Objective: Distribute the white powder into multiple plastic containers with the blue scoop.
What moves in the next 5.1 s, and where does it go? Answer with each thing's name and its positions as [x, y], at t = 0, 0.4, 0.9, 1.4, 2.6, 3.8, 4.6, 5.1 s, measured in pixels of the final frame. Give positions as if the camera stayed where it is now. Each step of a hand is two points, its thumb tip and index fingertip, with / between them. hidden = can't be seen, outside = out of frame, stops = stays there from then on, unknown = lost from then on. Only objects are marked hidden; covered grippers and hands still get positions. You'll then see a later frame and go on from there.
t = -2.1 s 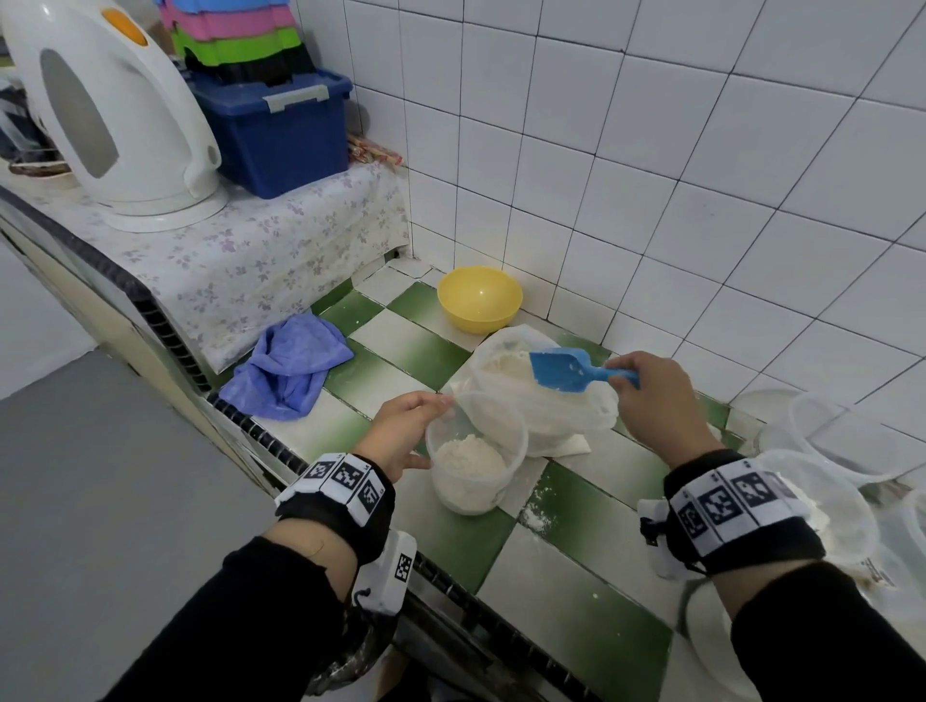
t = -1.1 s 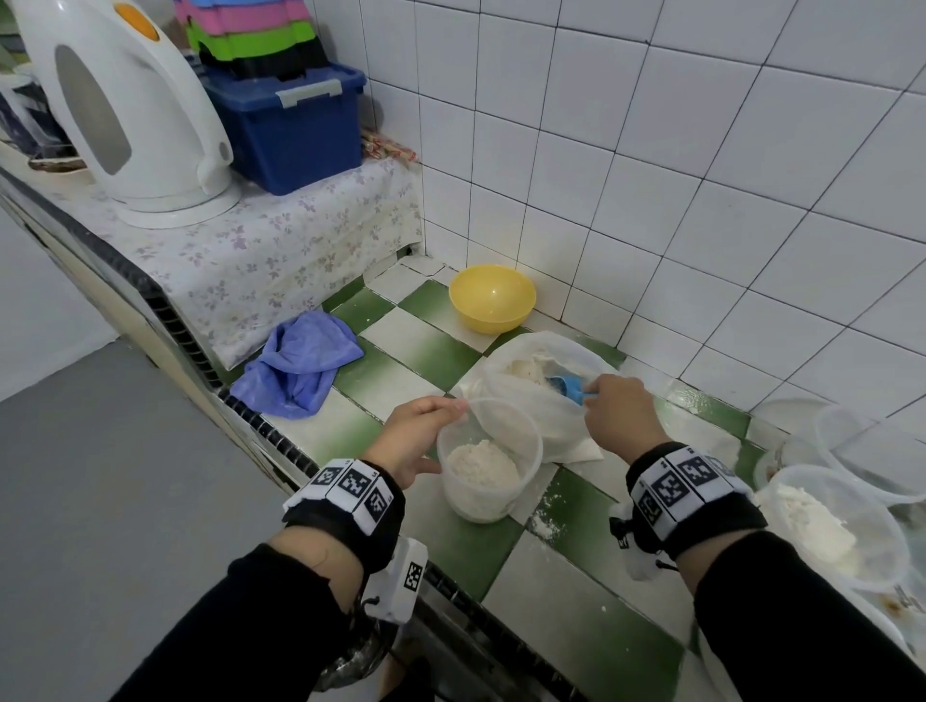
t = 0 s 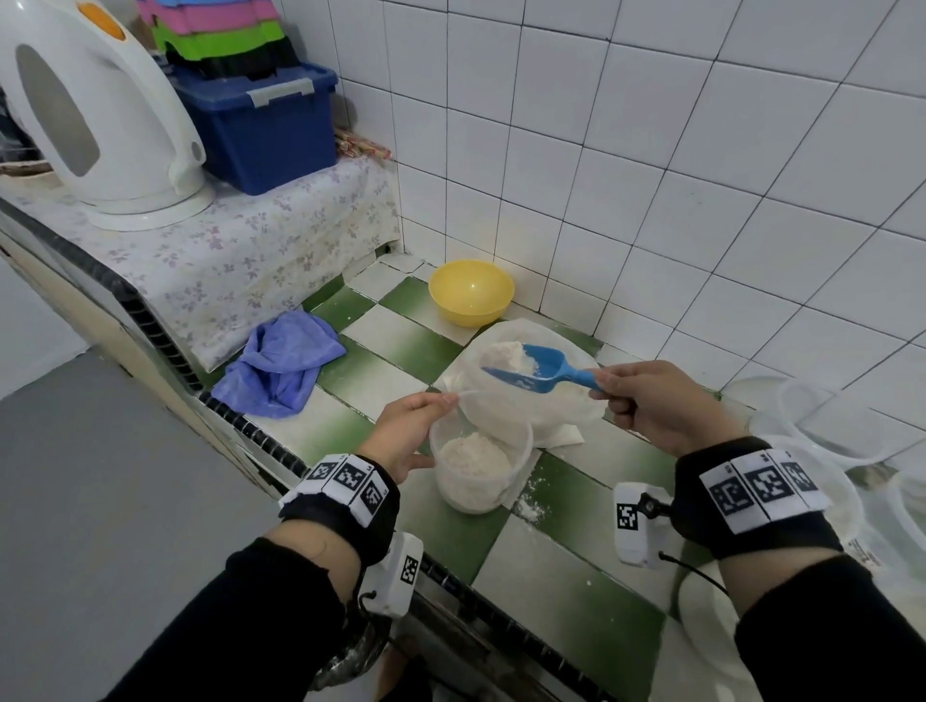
blue plastic scoop: [547, 372] [528, 417] [500, 433] [556, 355] [526, 367] [544, 377] [501, 415] [568, 356]
right hand: [596, 384]/[581, 385] [576, 417]/[559, 419] [558, 431]/[531, 421] [614, 366]/[596, 363] [558, 373]/[550, 378] [599, 378]/[588, 386] [558, 407]/[533, 404] [618, 361]/[602, 354]

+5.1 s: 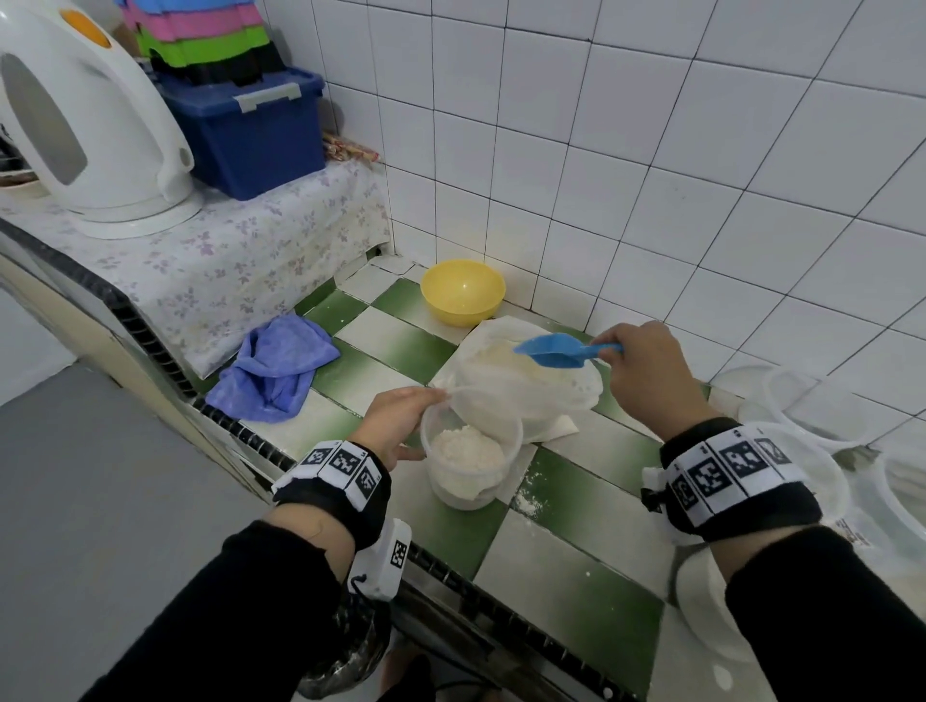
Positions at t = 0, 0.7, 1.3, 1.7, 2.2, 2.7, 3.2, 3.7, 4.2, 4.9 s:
blue plastic scoop: [561, 350] [540, 373] [528, 369] [532, 367] [556, 357] [508, 419] [489, 430] [512, 373] [563, 372] [540, 384]
right hand: [610, 353]/[595, 348] [565, 375]/[568, 385] [560, 372]/[563, 386] [573, 369]/[573, 381] [607, 355]/[597, 368] [555, 400]/[548, 419] [543, 422]/[517, 407] [577, 370]/[558, 375] [596, 363]/[586, 366] [558, 384]/[560, 399]

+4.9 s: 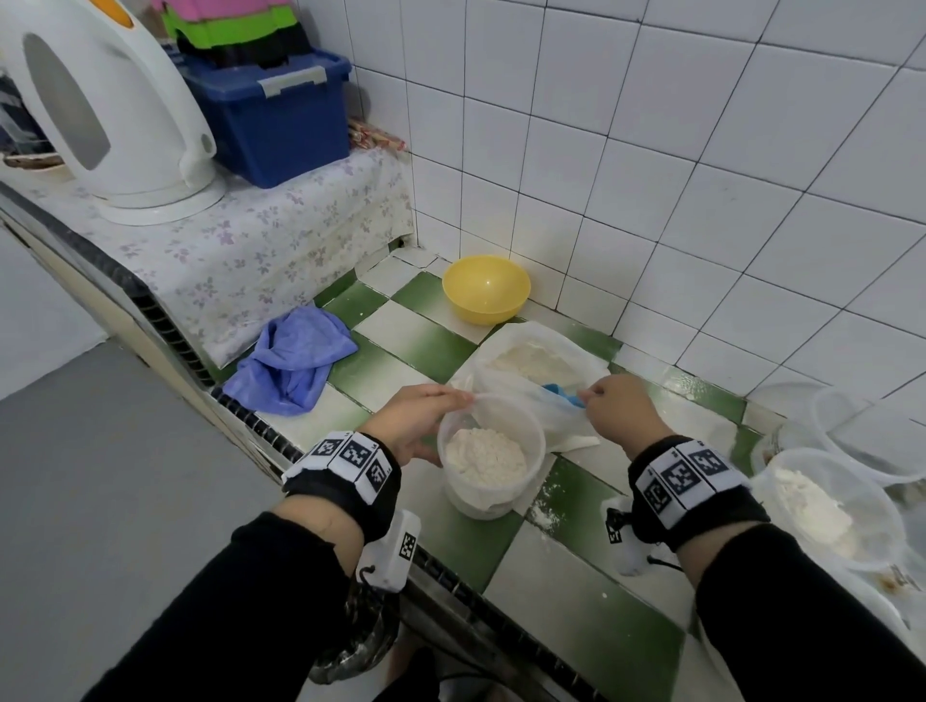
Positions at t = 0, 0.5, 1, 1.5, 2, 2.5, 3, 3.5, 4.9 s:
blue plastic scoop: [563, 394] [557, 390] [566, 378] [545, 413] [513, 433] [507, 437] [539, 399] [559, 365] [543, 374]
left hand: [473, 403]/[474, 407] [473, 401]/[472, 407] [474, 402]/[473, 409] [472, 409]/[474, 413] [474, 408]/[475, 414] [474, 408]/[474, 415] [471, 403]/[473, 409] [472, 397]/[472, 382] [475, 396]/[473, 356]
right hand: [582, 395]/[584, 411] [588, 394]/[583, 408] [612, 381]/[606, 394] [605, 405]/[593, 416] [571, 433]/[548, 426] [544, 429]/[527, 422] [592, 387]/[576, 391] [606, 363]/[591, 365] [585, 377]/[572, 388]

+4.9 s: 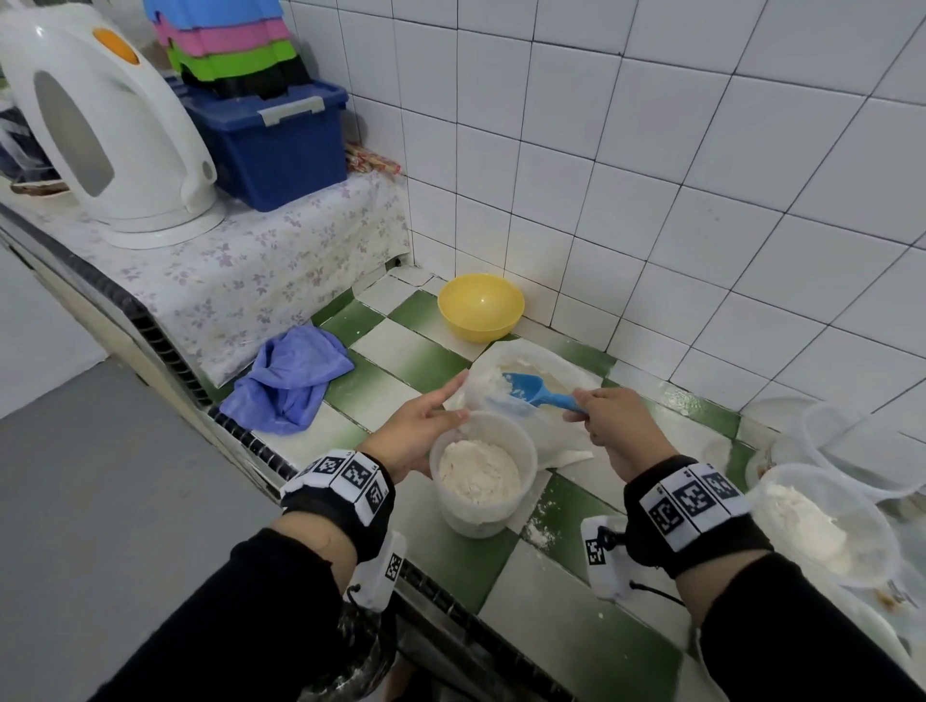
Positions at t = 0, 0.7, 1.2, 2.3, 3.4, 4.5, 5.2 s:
blue plastic scoop: [535, 391] [533, 411] [506, 458] [556, 407] [537, 403] [556, 389] [510, 456]
left hand: [468, 413]/[467, 374] [450, 427]/[460, 428] [450, 432]/[460, 429] [462, 421]/[468, 388] [469, 423]/[467, 389] [459, 426]/[469, 422] [458, 425]/[470, 424]
right hand: [577, 393]/[564, 405] [600, 409]/[582, 418] [567, 443]/[544, 438] [584, 410]/[576, 413] [564, 397]/[558, 418] [610, 388]/[597, 399] [580, 475]/[554, 458]

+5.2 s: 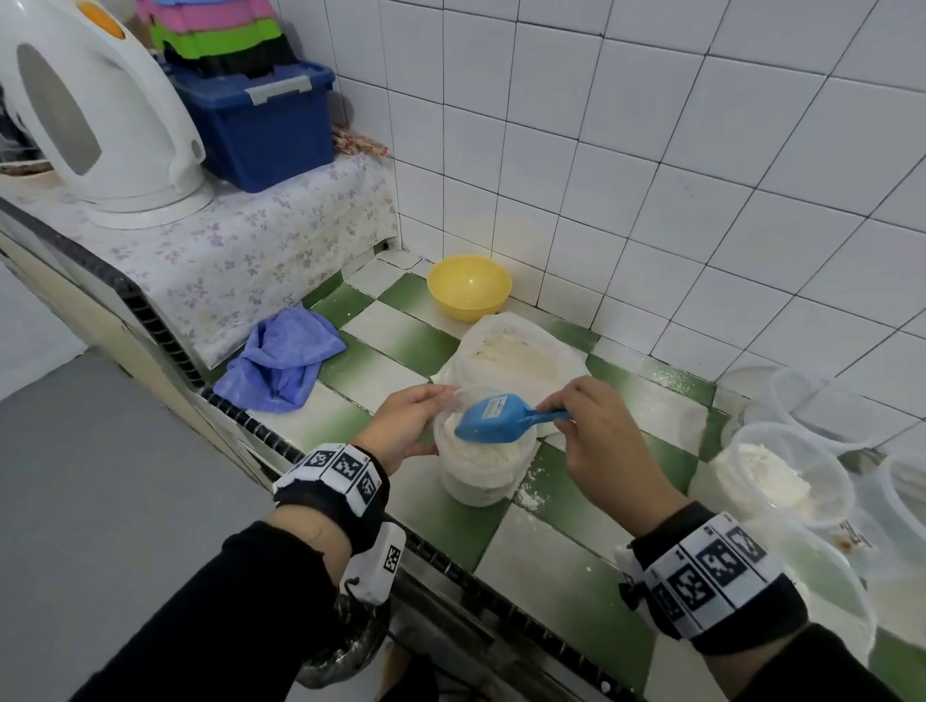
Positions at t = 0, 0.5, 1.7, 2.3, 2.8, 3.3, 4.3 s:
blue plastic scoop: [502, 418] [539, 354] [516, 365] [514, 370] [510, 369] [526, 362] [509, 416]
left hand: [452, 393]/[463, 393] [453, 391]/[457, 396] [459, 394]/[460, 394] [460, 393]/[451, 349] [464, 393]/[456, 353] [461, 396]/[449, 356] [450, 405]/[458, 401]
right hand: [568, 434]/[543, 419] [604, 369]/[588, 365] [546, 372]/[541, 374] [540, 365]/[535, 380] [536, 362]/[530, 373] [562, 360]/[554, 372] [570, 414]/[547, 410]

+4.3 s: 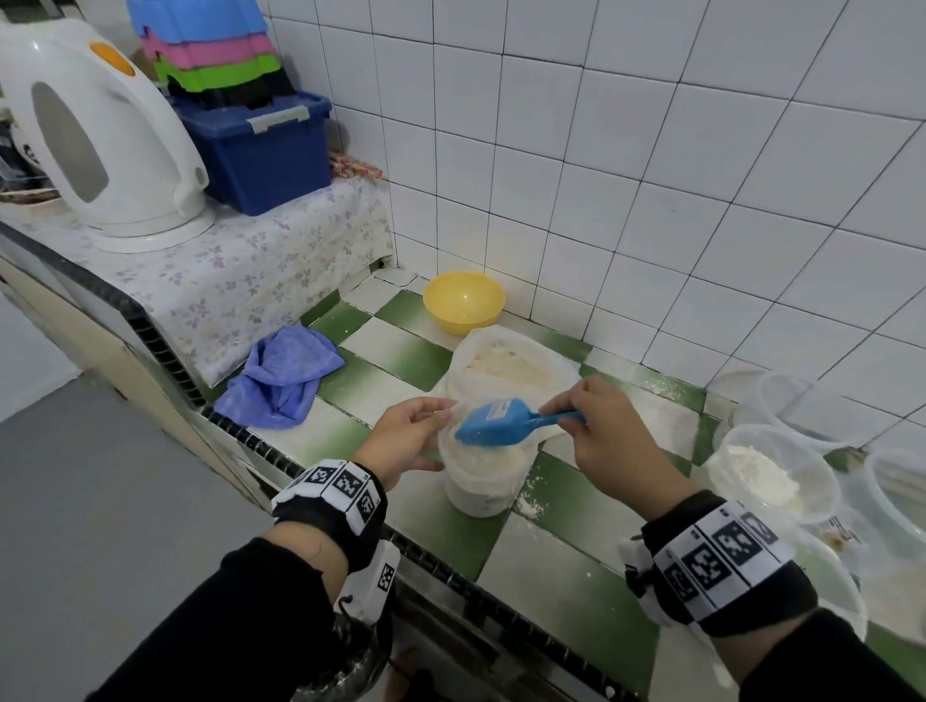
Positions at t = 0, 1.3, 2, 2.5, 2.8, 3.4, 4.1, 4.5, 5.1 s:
blue plastic scoop: [506, 423] [533, 387] [545, 396] stops
clear round plastic container: [486, 462] [486, 453] [481, 467] [619, 509] [677, 554] [727, 579] stops
clear round plastic container with label: [888, 502] [888, 502] [888, 502] [888, 502] [888, 502] [888, 502] [893, 510] outside [654, 407]
left hand: [449, 415]/[456, 410] [449, 412]/[460, 402] [448, 412]/[466, 403] [591, 456]/[604, 439] [655, 499]/[669, 482] [713, 467]/[703, 467] [732, 428]/[752, 424] [736, 427]/[743, 419] [625, 314]/[649, 324]
right hand: [564, 419]/[543, 416] [550, 389]/[546, 391] [520, 458]/[522, 442] [677, 519]/[673, 494] [746, 570]/[751, 535] [888, 563]/[899, 552] outside/[925, 546] outside [754, 393]/[741, 357]

